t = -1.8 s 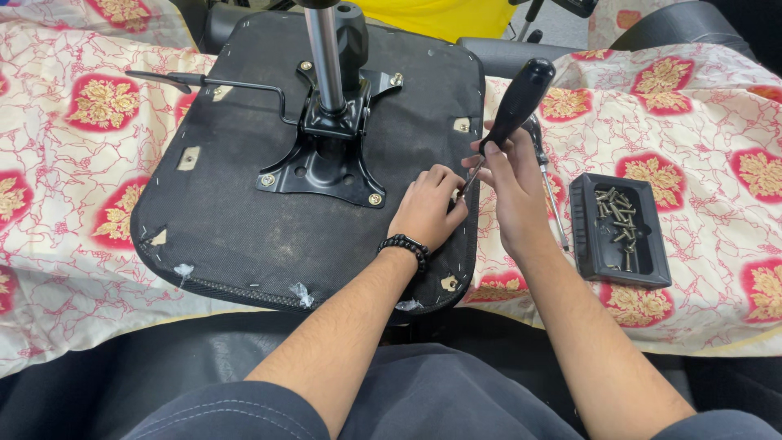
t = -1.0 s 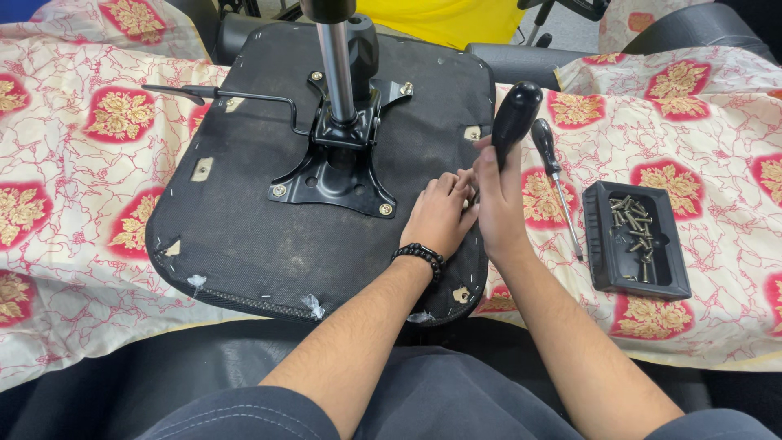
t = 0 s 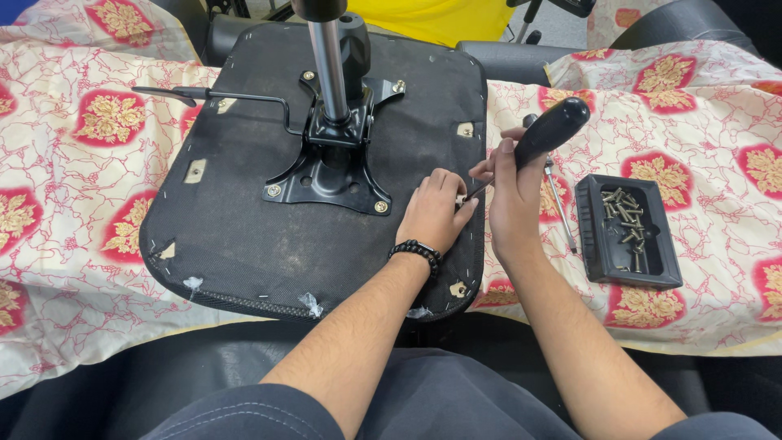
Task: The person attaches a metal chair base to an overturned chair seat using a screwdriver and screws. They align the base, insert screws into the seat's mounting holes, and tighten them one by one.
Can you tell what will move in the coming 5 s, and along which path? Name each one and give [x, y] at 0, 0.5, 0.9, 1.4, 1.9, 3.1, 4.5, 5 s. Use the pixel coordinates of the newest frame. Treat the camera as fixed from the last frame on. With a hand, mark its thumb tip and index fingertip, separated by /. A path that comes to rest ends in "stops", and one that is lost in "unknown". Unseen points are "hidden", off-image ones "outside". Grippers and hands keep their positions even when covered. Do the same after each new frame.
black-handled screwdriver: [530, 147] [606, 138] [583, 145] [561, 135] [559, 130] [533, 144] [538, 148] [520, 149]
left hand: [474, 201]/[464, 190] [469, 206]/[467, 195] [469, 202]/[461, 185] [470, 208]/[477, 199] [469, 208]/[462, 194] [468, 209]/[475, 186] [465, 211]/[475, 177] [471, 217]/[475, 188]
right hand: [508, 142]/[507, 131] [597, 131]/[591, 126] [572, 143]/[562, 142] [569, 141]/[550, 126] [547, 132]/[554, 125] [510, 148]/[545, 133] [519, 153]/[550, 131] [502, 153]/[527, 135]

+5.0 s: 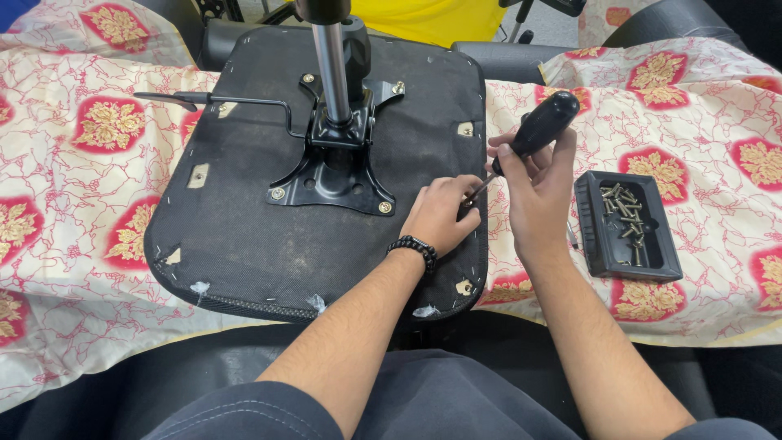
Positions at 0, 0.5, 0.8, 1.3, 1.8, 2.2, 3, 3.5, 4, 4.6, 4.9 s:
black-handled screwdriver: [524, 144] [520, 145] [498, 140] [563, 140] [543, 143] [540, 142] [503, 140] [514, 135] [519, 133] [514, 131] [507, 137]
left hand: [475, 213]/[478, 184] [472, 215]/[478, 183] [470, 209]/[472, 183] [472, 203]/[474, 174] [470, 202]/[478, 174] [469, 202]/[479, 176] [477, 204]/[470, 190] [479, 195]/[474, 189] [482, 193]/[474, 187] stops
right hand: [507, 148]/[531, 130] [504, 152]/[526, 126] [483, 162]/[486, 151] [538, 149]/[546, 137] [521, 153]/[530, 138] [517, 153]/[527, 137] [482, 158]/[485, 144] [503, 155]/[494, 136] [499, 153]/[501, 130] [495, 149]/[521, 124] [491, 163]/[490, 130]

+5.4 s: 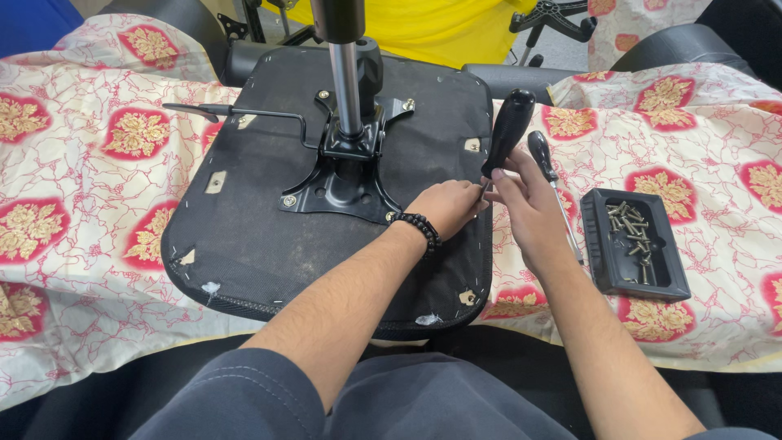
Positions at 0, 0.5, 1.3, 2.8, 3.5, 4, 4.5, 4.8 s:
black-handled screwdriver: [500, 149] [519, 148] [526, 162] [523, 188] [519, 206] stops
left hand: [486, 202]/[475, 200] [486, 207]/[477, 202] [484, 211]/[479, 200] [469, 214]/[466, 206] [451, 199]/[457, 175] [470, 340]/[499, 267] [469, 318]/[502, 265] [478, 312]/[495, 263]
right hand: [496, 174]/[498, 147] [495, 175]/[506, 149] [489, 175]/[517, 160] [524, 212]/[536, 190] [635, 238]/[642, 228] [618, 229]/[631, 223] [612, 226]/[620, 225] [615, 227]/[623, 224]

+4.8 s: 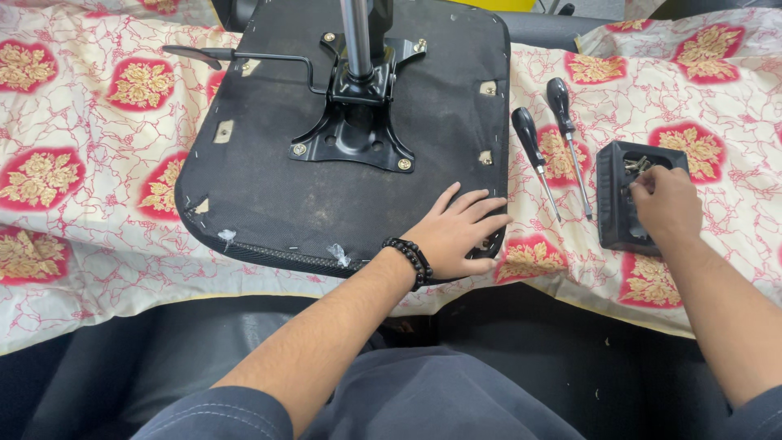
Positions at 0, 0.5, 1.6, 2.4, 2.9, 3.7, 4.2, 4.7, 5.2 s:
small metal screw: hidden [634, 174] [486, 216] [485, 233] stops
left hand: [488, 265]/[508, 216] [486, 233]/[496, 209] [448, 200]/[452, 191] [477, 241]/[477, 227] [480, 244]/[476, 234] [477, 249]/[474, 234] [466, 237]/[471, 229] [467, 232]/[471, 226] [488, 240]/[472, 231]
right hand: [635, 187]/[643, 184] [640, 176]/[643, 179] [502, 215]/[497, 217] [503, 232]/[498, 235] [493, 239]/[491, 232] [489, 245]/[483, 231] [491, 244]/[491, 228] [483, 247]/[487, 237] [475, 251]/[490, 241]

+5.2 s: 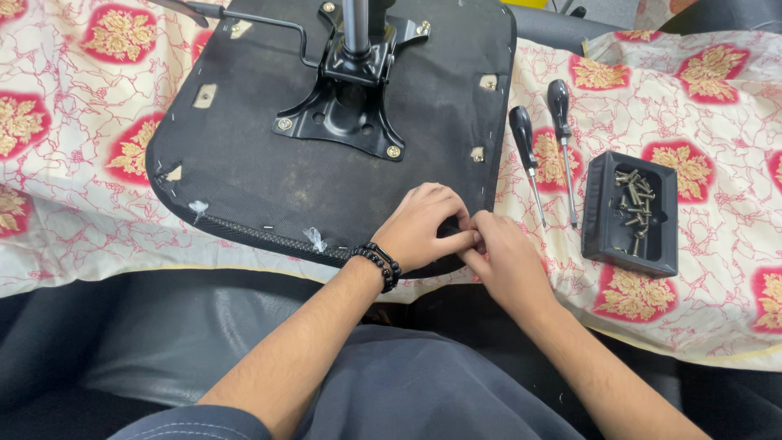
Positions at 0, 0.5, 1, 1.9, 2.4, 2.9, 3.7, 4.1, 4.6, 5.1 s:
black-handled screwdriver: [529, 161] [529, 161] [529, 161] [532, 165] [583, 193] [586, 201] [563, 199] [551, 198] [550, 196] [540, 197]
left hand: [476, 239]/[461, 228] [479, 248]/[463, 232] [477, 244]/[479, 238] [475, 245]/[477, 238] [473, 247]/[483, 235] [469, 247]/[485, 239] [475, 252]/[478, 238] stops
right hand: [462, 249]/[478, 240] [467, 255]/[479, 247] [492, 233]/[494, 228] [534, 183]/[527, 186] [514, 221]/[514, 215] [509, 227]/[511, 219] [491, 231]/[495, 227] [483, 225]/[492, 220] [518, 213]/[516, 196] [522, 215]/[519, 181]

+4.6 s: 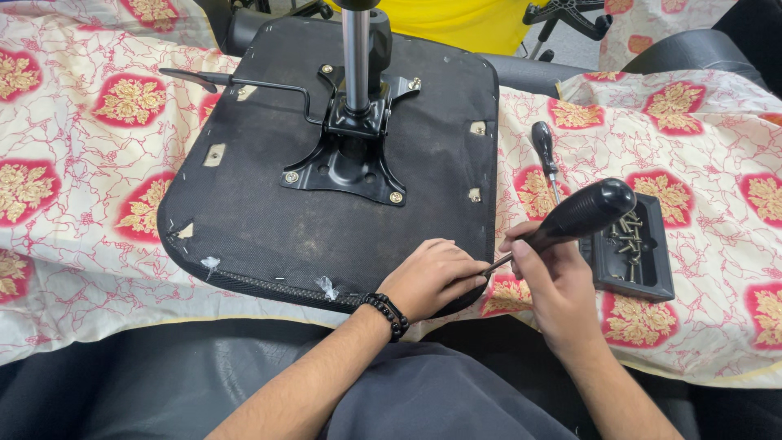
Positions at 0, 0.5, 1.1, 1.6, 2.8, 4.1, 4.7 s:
black-handled screwdriver: [550, 232] [543, 235] [532, 226] [538, 232] [548, 244] [534, 211] [549, 228]
right hand: [519, 247]/[515, 232] [524, 249]/[518, 219] [526, 244]/[513, 211] [521, 247]/[511, 205] [507, 248]/[510, 224] [519, 236]/[529, 216] [513, 234]/[527, 224]

